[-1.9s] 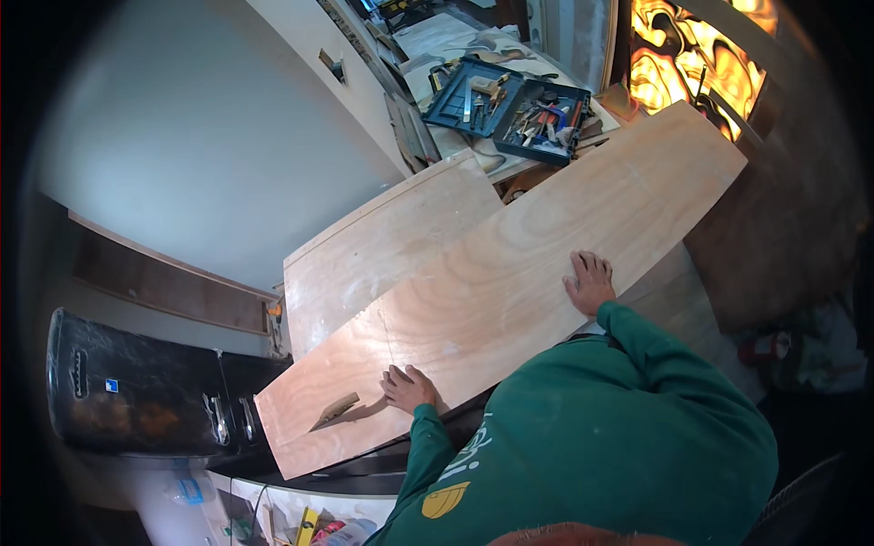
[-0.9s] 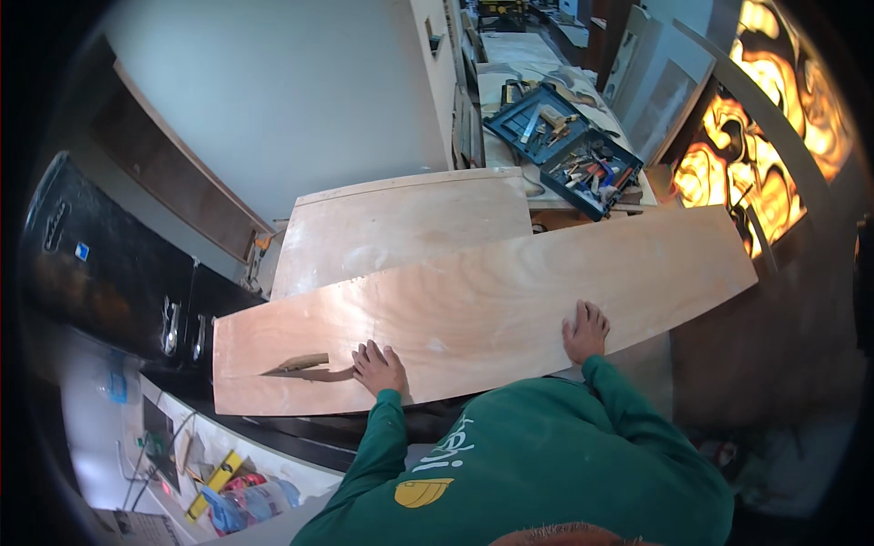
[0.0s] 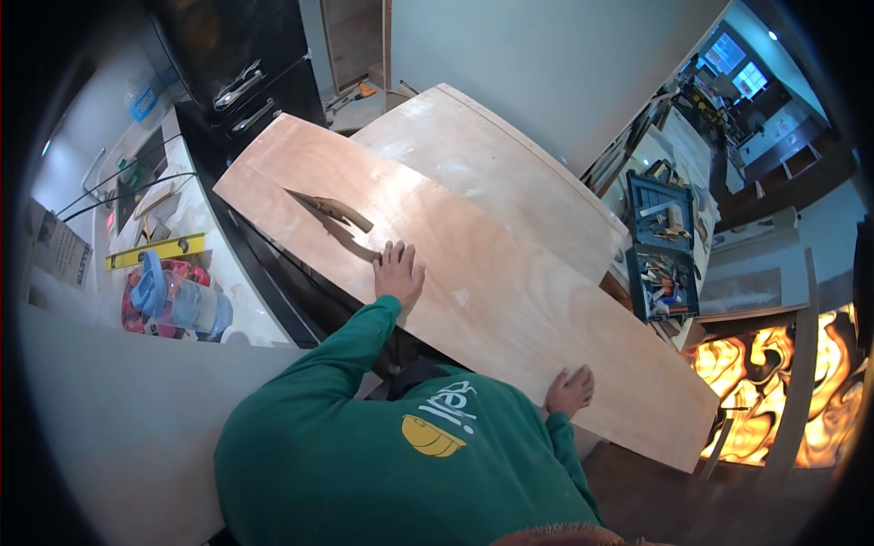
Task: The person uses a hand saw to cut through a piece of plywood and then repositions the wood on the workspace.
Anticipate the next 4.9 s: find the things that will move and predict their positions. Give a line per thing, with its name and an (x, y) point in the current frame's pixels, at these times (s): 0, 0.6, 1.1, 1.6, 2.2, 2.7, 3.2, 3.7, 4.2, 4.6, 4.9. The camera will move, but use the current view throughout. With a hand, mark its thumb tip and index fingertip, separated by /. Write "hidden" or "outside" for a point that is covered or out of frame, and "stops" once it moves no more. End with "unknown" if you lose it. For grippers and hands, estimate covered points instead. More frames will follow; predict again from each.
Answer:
left hand: (421, 267)/(410, 247) (421, 267)/(410, 247) (421, 267)/(410, 247) (421, 267)/(410, 246) (413, 262)/(400, 242) (411, 257)/(397, 239) (360, 254)/(333, 249) (315, 261)/(316, 282) (322, 272)/(317, 297) (318, 271)/(283, 275) (292, 225)/(275, 209)
right hand: (566, 372)/(588, 367) (566, 373)/(589, 367) (566, 373)/(588, 368) (566, 372)/(589, 368) (557, 371)/(580, 367) (555, 368)/(579, 365) (556, 374)/(576, 369) (576, 378)/(585, 370) (548, 347)/(552, 343) (501, 331)/(503, 325) (454, 272)/(460, 259)

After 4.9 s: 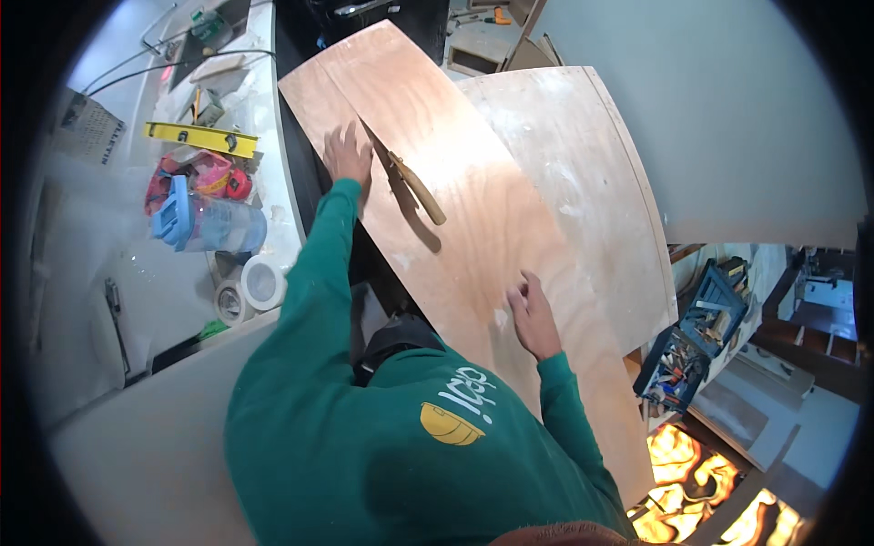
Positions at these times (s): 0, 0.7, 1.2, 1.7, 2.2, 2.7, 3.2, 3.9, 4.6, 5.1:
hand saw with wooden handle: (411, 179) (377, 132) (419, 192) (434, 211) (411, 184) (399, 169) (399, 169) (402, 168) (405, 174) (400, 168)
left hand: (365, 146)/(352, 122) (363, 99)/(351, 85) (370, 102)/(350, 87) (372, 102)/(352, 84) (378, 120)/(354, 84) (389, 113)/(361, 78) (391, 110)/(359, 78) (451, 113)/(442, 89) (453, 122)/(445, 92) (454, 122)/(446, 91)
right hand: (510, 293)/(522, 276) (390, 152)/(400, 138) (442, 232)/(440, 201) (464, 257)/(459, 218) (442, 232)/(438, 200) (424, 214)/(421, 191) (423, 210)/(420, 187) (419, 203)/(418, 175) (428, 220)/(425, 193) (418, 205)/(416, 180)

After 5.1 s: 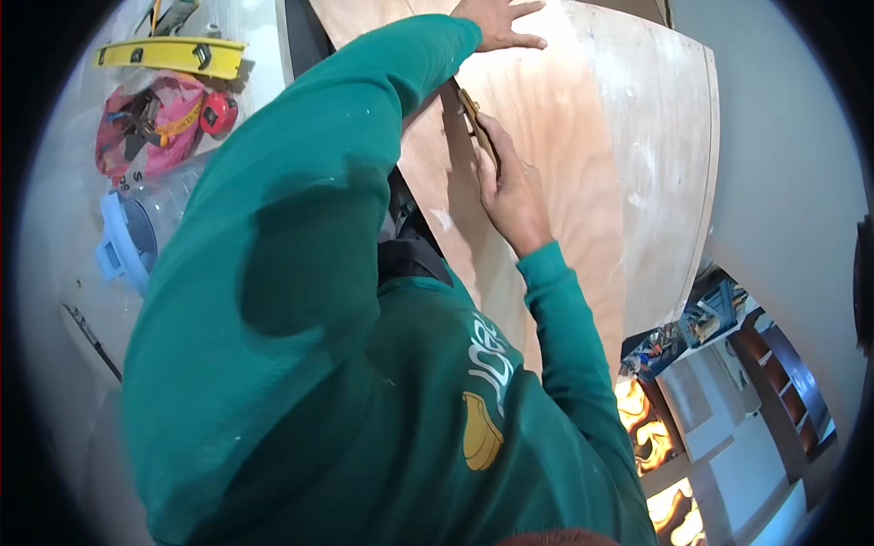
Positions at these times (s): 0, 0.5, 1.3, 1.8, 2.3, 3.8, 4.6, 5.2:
hand saw with wooden handle: (468, 109) (471, 110) (519, 218) (492, 157) (473, 118) (489, 168) stops
right hand: (484, 169)/(487, 131) (493, 173)/(496, 135) (535, 293)/(543, 253) (510, 229)/(516, 190) (494, 185)/(496, 148) (546, 299)/(571, 290) (407, 391)/(399, 382) (381, 407)/(378, 397)

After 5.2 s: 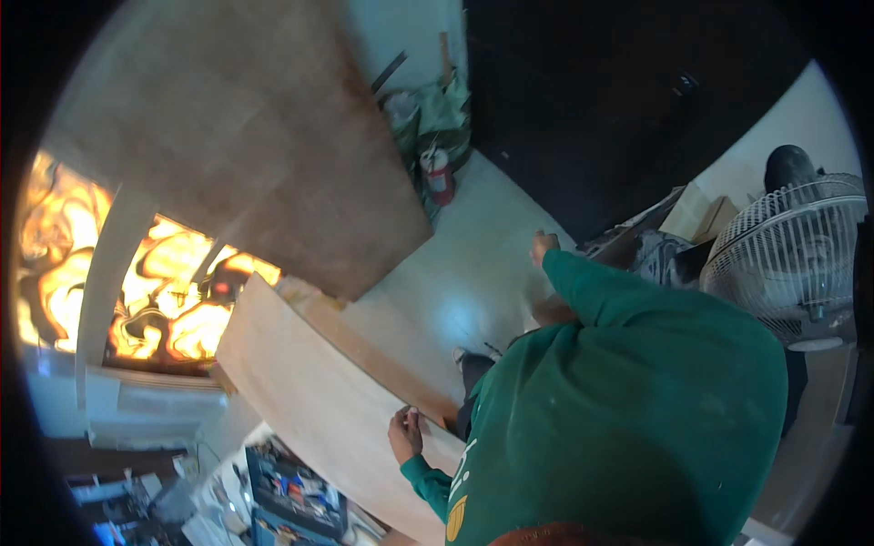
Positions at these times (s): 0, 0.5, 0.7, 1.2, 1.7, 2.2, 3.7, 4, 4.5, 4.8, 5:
long plywood sheet: (341, 416) (341, 416) (341, 416) (341, 416) (341, 416) (341, 416) (341, 416) (341, 416) (341, 416) (500, 501) (490, 502)
dark brown door: (601, 89) (601, 89) (601, 89) (618, 17) (630, 25) (628, 14) (503, 113) (503, 113) hidden hidden hidden
left hand: (413, 409)/(408, 409) (565, 174)/(545, 173) (630, 158)/(612, 153) (644, 160)/(644, 156) (645, 147)/(645, 157) (615, 154)/(607, 169) (459, 240)/(469, 236) (544, 245)/(544, 239) (595, 429)/(588, 420) (607, 506)/(588, 501) (605, 510)/(587, 502)
right hand: (537, 230)/(541, 238) (571, 208)/(567, 210) (581, 223)/(578, 223) (687, 119)/(696, 128) (682, 88)/(680, 99) (657, 95)/(658, 107) (507, 443)/(513, 457) (436, 506)/(433, 515) (431, 496)/(428, 507) (419, 460)/(406, 468) (424, 436)/(408, 440)

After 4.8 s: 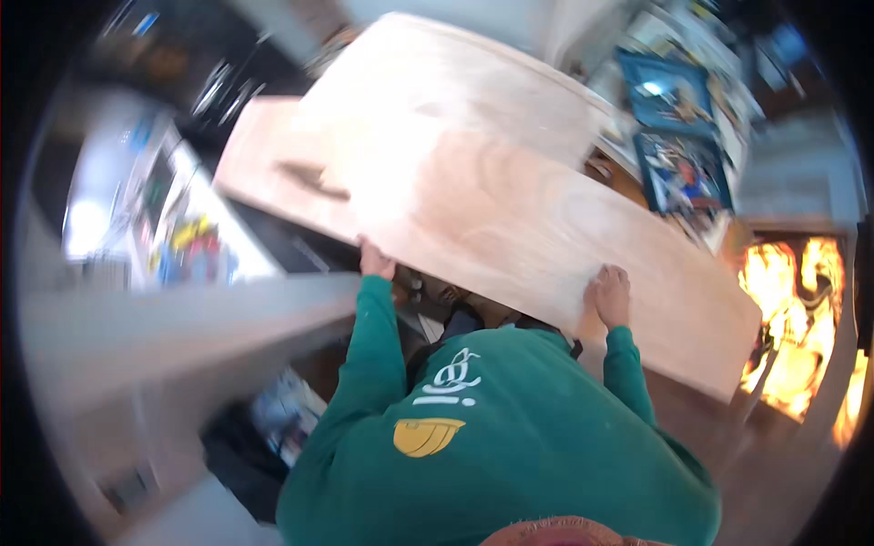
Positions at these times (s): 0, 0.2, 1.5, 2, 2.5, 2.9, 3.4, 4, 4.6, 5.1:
long plywood sheet: (492, 229) (507, 228) (571, 191) (568, 176) (556, 176) (557, 176) (577, 180) (557, 176) (550, 159) (547, 160)
left hand: (358, 236)/(380, 231) (355, 225)/(377, 225) (356, 193)/(379, 210) (364, 187)/(380, 209) (339, 183)/(346, 211) (342, 180)/(345, 209) (363, 168)/(361, 198) (355, 178)/(353, 209) (345, 182)/(360, 206) (344, 184)/(356, 209)
right hand: (597, 283)/(606, 268) (596, 310)/(608, 300) (636, 271)/(622, 268) (643, 249)/(630, 248) (583, 250)/(568, 249) (543, 241)/(528, 248) (525, 256)/(521, 262) (518, 300)/(522, 305) stops

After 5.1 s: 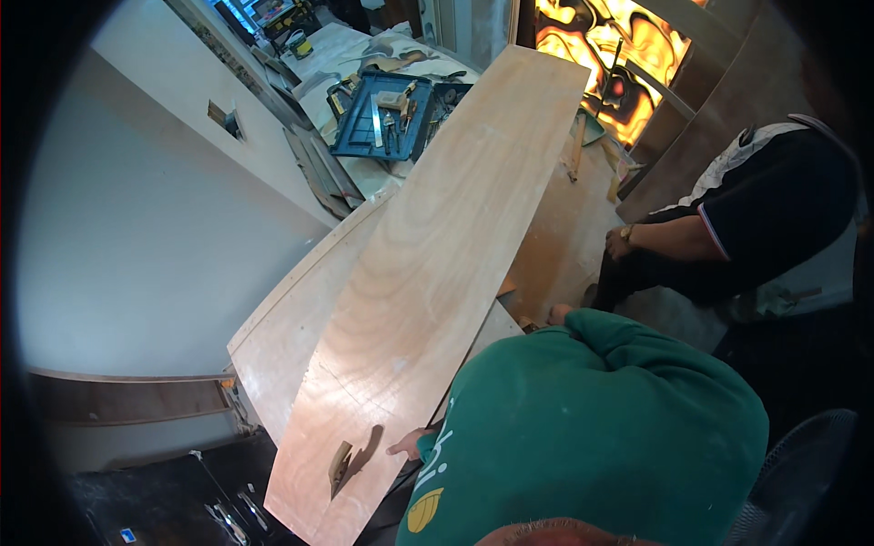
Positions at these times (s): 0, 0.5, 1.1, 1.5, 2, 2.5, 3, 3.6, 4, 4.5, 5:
long plywood sheet: (423, 266) (423, 269) (420, 268) (419, 271) (422, 278) (442, 285) (449, 307) (452, 313) (455, 303) stops
left hand: (381, 456)/(408, 452) (383, 452)/(415, 444) (382, 455)/(411, 455) (383, 455)/(410, 456) (381, 455)/(415, 450) (383, 462)/(408, 469) (388, 461)/(414, 473) (375, 465)/(374, 479) (378, 464)/(377, 471) (376, 466)/(372, 477) (372, 467)/(367, 481)
right hand: (543, 323)/(549, 320) (541, 321)/(547, 318) (540, 320)/(546, 318) (539, 321)/(546, 317) (518, 220)/(512, 232) (532, 236)/(531, 244) (558, 254)/(553, 260) (590, 254)/(609, 243) (494, 263)/(499, 235) (487, 269)/(492, 239) unknown

